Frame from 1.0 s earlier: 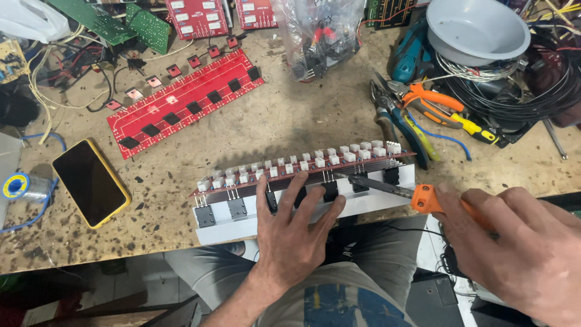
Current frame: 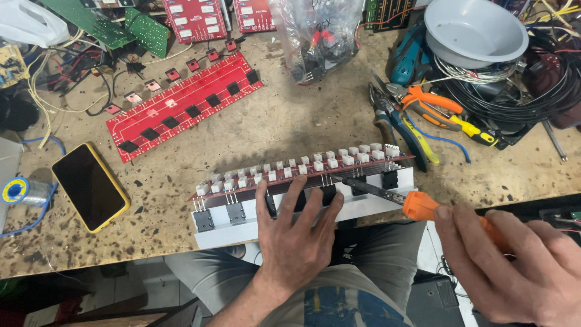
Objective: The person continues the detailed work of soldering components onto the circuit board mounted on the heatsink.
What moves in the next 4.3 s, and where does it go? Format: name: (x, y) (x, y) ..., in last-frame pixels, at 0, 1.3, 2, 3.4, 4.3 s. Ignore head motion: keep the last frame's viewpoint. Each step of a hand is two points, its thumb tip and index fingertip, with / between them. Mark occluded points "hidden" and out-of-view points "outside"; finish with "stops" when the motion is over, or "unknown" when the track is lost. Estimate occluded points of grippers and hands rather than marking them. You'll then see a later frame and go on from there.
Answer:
orange-handled soldering iron: (421, 206) (423, 212) (422, 211) (469, 206) (518, 183)
left hand: (327, 213)/(339, 197) (340, 221)/(342, 196) stops
right hand: (463, 232)/(444, 208) (456, 238)/(445, 222) (453, 240)/(444, 222) (489, 243)/(496, 219) (525, 199)/(552, 191)

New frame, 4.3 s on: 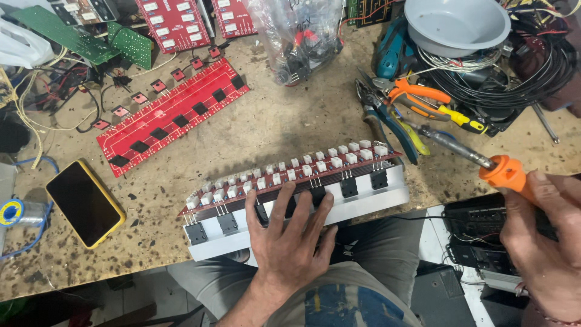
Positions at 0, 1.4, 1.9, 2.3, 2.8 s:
orange-handled soldering iron: (504, 172) (413, 202) (410, 205) stops
right hand: (513, 188)/(537, 179) (443, 215)/(437, 205) (443, 226)/(432, 212) (443, 231)/(430, 215) (446, 226)/(432, 213)

